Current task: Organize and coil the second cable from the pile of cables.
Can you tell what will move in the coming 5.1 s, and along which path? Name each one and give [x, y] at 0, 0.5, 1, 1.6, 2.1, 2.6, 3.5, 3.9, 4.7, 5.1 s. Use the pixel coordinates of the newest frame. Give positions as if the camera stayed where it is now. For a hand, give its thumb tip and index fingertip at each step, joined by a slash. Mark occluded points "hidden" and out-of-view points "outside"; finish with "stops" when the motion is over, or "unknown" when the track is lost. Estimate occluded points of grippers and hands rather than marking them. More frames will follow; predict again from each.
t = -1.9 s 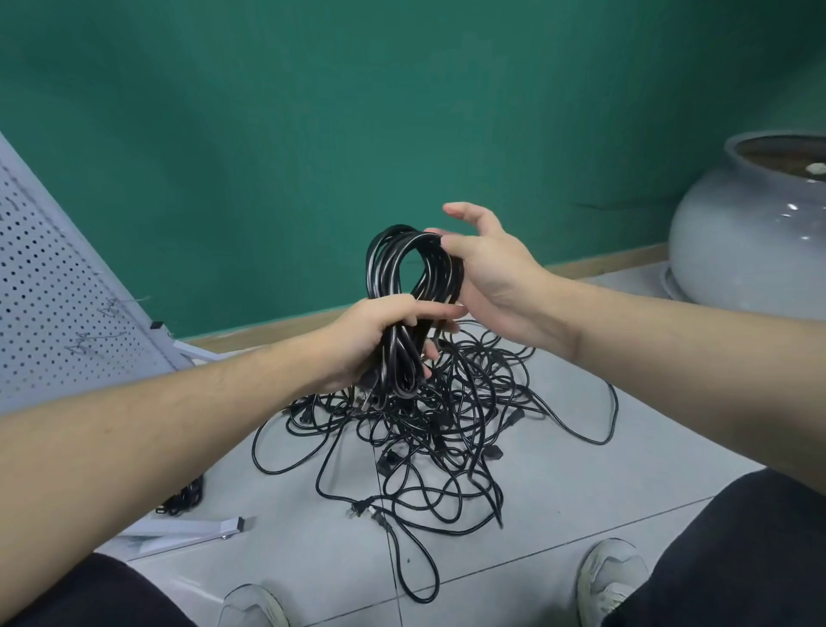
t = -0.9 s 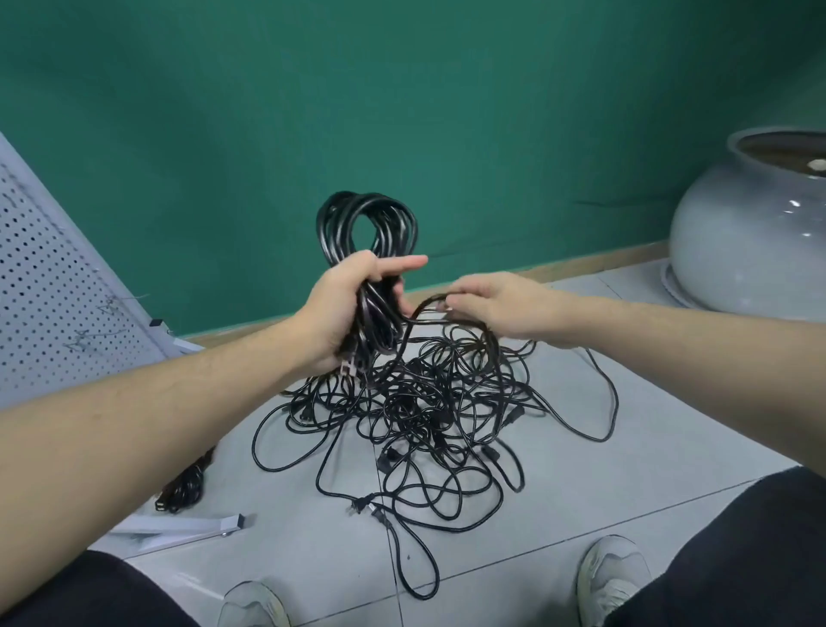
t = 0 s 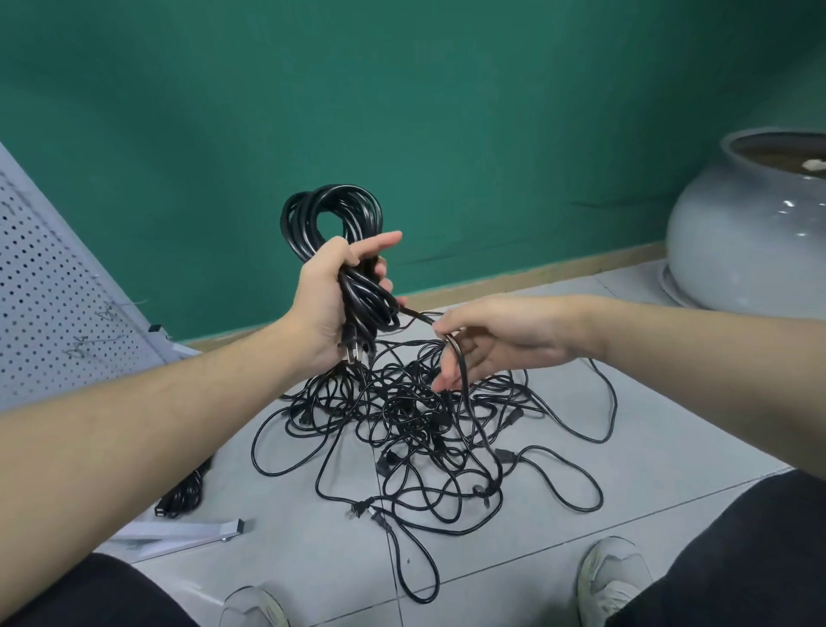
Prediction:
coiled black power cable: [348, 268] [337, 281] [392, 319] [405, 318] [411, 313] [371, 276] [370, 317] [389, 319] [403, 311] [402, 309]
left hand: [361, 262]/[406, 243] [375, 267]/[373, 277] [446, 310]/[436, 343] [437, 332]/[441, 349] [426, 310]/[457, 338] [392, 267]/[416, 277] [413, 287]/[412, 332] [414, 331]/[410, 356] [422, 308]/[450, 336] [422, 309]/[454, 325]
right hand: [432, 332]/[440, 354] [454, 337]/[453, 340] [415, 278]/[479, 285] [420, 243]/[431, 211] [404, 231]/[427, 216] [417, 290]/[430, 370] [417, 312]/[466, 318] [428, 281]/[455, 286] [435, 219]/[445, 230] [431, 218]/[429, 229]

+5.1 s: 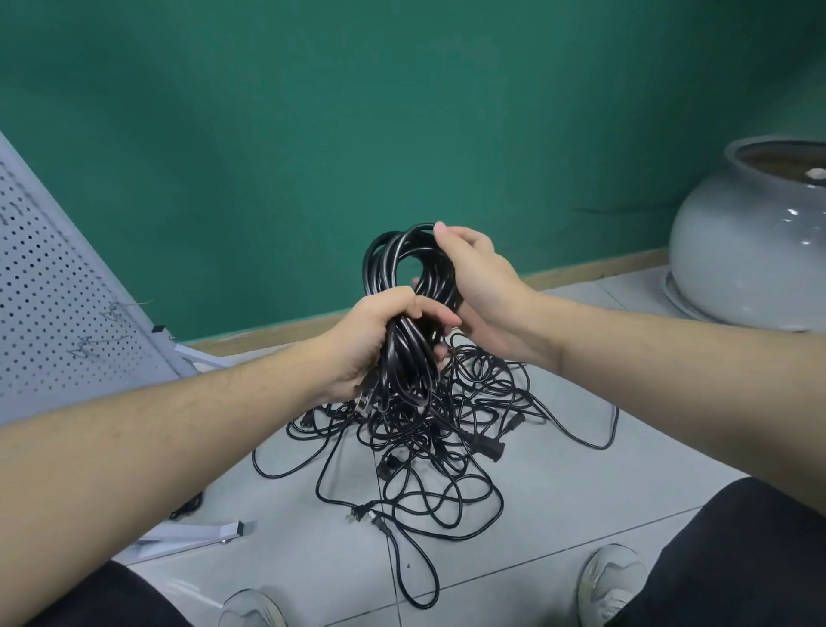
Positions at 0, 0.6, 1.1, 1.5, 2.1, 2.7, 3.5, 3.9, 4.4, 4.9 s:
coiled black power cable: [407, 314] [348, 267] [323, 292] [369, 296] [371, 294] [395, 343] [453, 387] [419, 327] [366, 311] [390, 364]
left hand: [427, 314]/[458, 330] [367, 267]/[384, 268] [348, 300]/[340, 302] [390, 304]/[382, 301] [393, 302]/[392, 302] [424, 326]/[418, 342] [438, 424]/[423, 396] [452, 311]/[419, 296] [378, 260]/[368, 301] [400, 315]/[381, 360]
right hand: [436, 224]/[434, 235] [428, 366]/[452, 388] [444, 367]/[488, 375] [468, 348]/[467, 340] [453, 339]/[456, 362] [422, 311]/[438, 285] [429, 320]/[444, 317] [467, 340]/[476, 357] [412, 352]/[441, 376] [400, 280]/[409, 291]

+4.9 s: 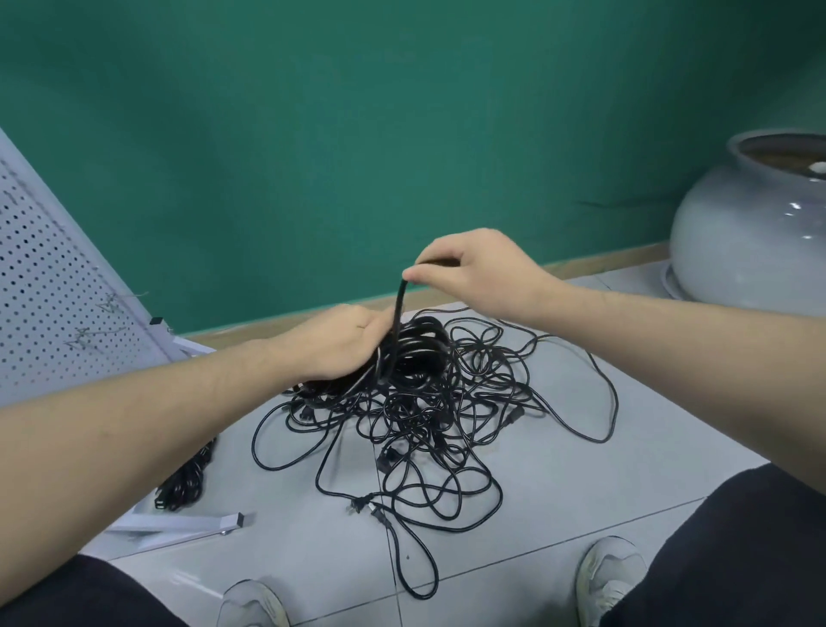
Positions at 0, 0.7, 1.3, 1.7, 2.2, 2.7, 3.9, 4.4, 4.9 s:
coiled black power cable: [391, 357] [416, 312] [402, 282] [406, 293] [400, 287] [410, 290] [398, 289] [400, 293] [398, 302]
left hand: [401, 307]/[381, 352] [439, 280]/[429, 303] [411, 244]/[405, 279] [409, 253]/[409, 287] [405, 240]/[412, 283] [415, 241]/[417, 280] [412, 245]/[419, 285] [411, 245]/[420, 274] [406, 235]/[412, 270]
right hand: [402, 272]/[410, 282] [451, 316]/[455, 323] [434, 259]/[429, 247] [421, 282]/[419, 271] [435, 302]/[425, 269] [426, 260]/[420, 255] [432, 258]/[410, 249] [435, 262]/[447, 211] [419, 272]/[428, 252]

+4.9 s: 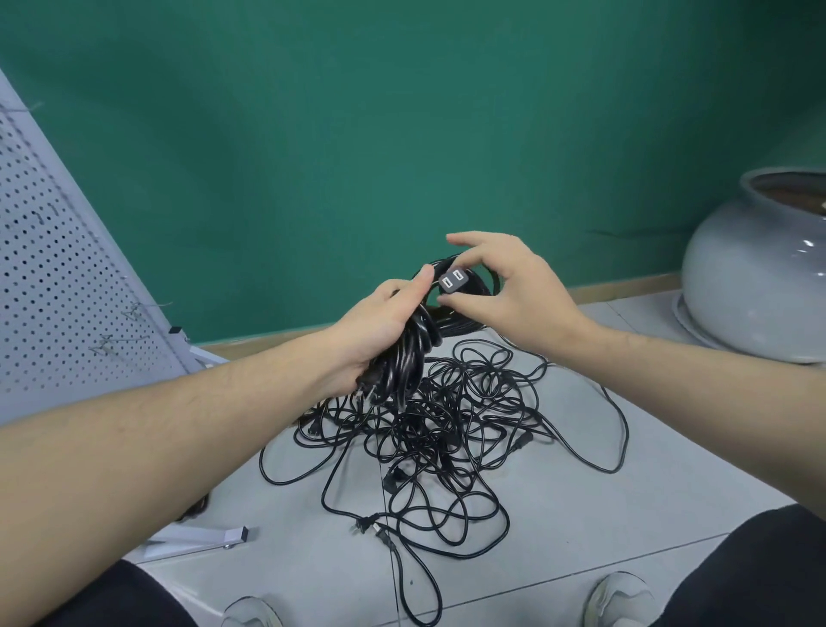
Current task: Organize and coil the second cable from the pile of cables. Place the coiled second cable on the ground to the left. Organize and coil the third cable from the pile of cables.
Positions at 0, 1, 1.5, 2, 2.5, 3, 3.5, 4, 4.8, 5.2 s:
coiled black power cable: [421, 326] [356, 389] [249, 456] [215, 468] [230, 478] stops
loose black power cable: hidden hidden hidden hidden [313, 425] [296, 409] [301, 371] [325, 349] [394, 282] [433, 317]
left hand: [431, 262]/[433, 294] [393, 337]/[374, 350] [270, 411]/[242, 428] [234, 448]/[208, 439] [271, 420]/[267, 415] [298, 408]/[289, 407] [290, 370]/[287, 374] [290, 357]/[290, 354] [339, 299]/[342, 314] [426, 306]/[425, 341]
right hand: [441, 297]/[451, 278] [357, 287]/[370, 293] [327, 407]/[328, 414] [322, 420]/[337, 426] [317, 424]/[304, 421] [305, 412]/[301, 408] [293, 379]/[297, 380] [334, 350]/[344, 358] [434, 294]/[442, 323] [437, 308]/[441, 334]

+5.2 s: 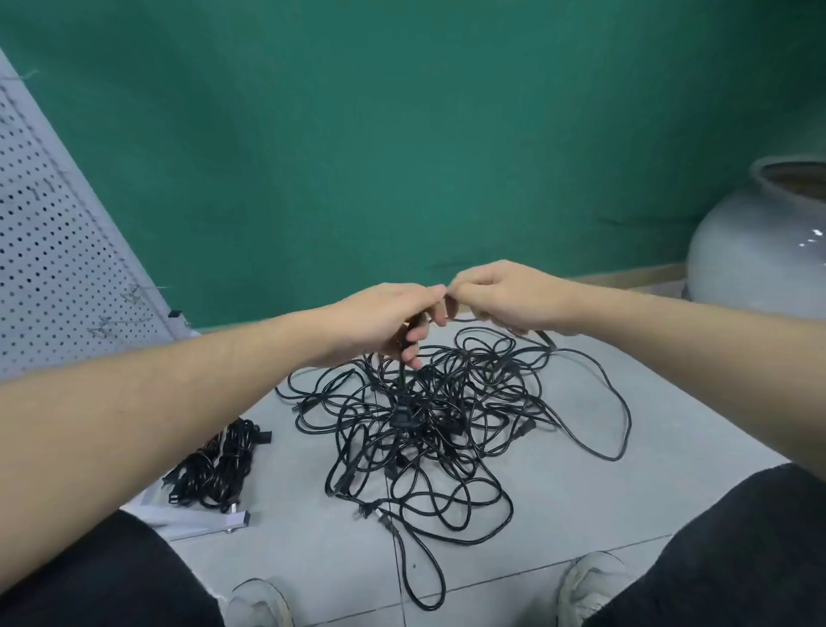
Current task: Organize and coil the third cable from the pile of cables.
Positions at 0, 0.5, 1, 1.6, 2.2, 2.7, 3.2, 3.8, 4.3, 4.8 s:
loose black power cable: [447, 297] [451, 288] [415, 331] [403, 322] [381, 325] [422, 328] [413, 326] [400, 347] [393, 338] [379, 344]
left hand: [439, 286]/[437, 322] [397, 271]/[366, 294] [379, 298]/[393, 286] [359, 309]/[332, 324] [364, 307]/[365, 357] [420, 317]/[362, 339] [360, 318]/[295, 337] [394, 356]/[396, 377] [345, 323]/[312, 323] [362, 327]/[361, 370]
right hand: [450, 288]/[454, 316] [499, 303]/[522, 329] [422, 329]/[427, 350] [445, 381]/[483, 383] [404, 305]/[410, 330] [416, 372]/[441, 382] [473, 322]/[495, 344] [395, 341]/[411, 366] [437, 360]/[449, 374] [411, 324]/[409, 341]

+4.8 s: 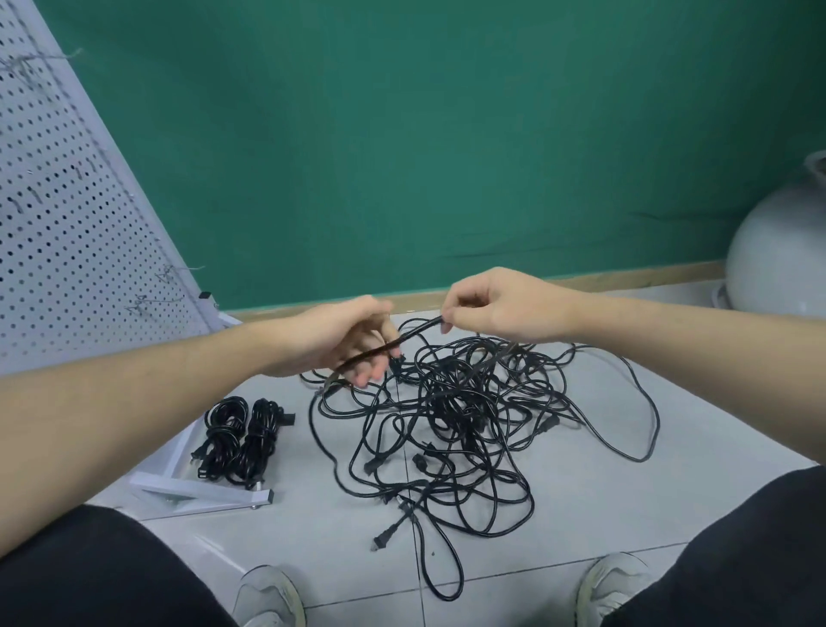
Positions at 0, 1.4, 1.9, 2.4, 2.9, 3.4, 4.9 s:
loose black power cable: [413, 332] [453, 330] [446, 304] [428, 321] [447, 330] [419, 315] [459, 306]
left hand: [396, 314]/[393, 358] [463, 305]/[403, 329] [416, 311]/[344, 311] [446, 301]/[432, 343] [434, 304]/[372, 309] [407, 310]/[399, 347] [462, 285]/[421, 320]
right hand: [447, 314]/[444, 331] [432, 353]/[464, 379] [491, 300]/[506, 320] [430, 312]/[442, 336] [475, 364]/[503, 369] [447, 302]/[469, 319] [442, 322]/[459, 347]

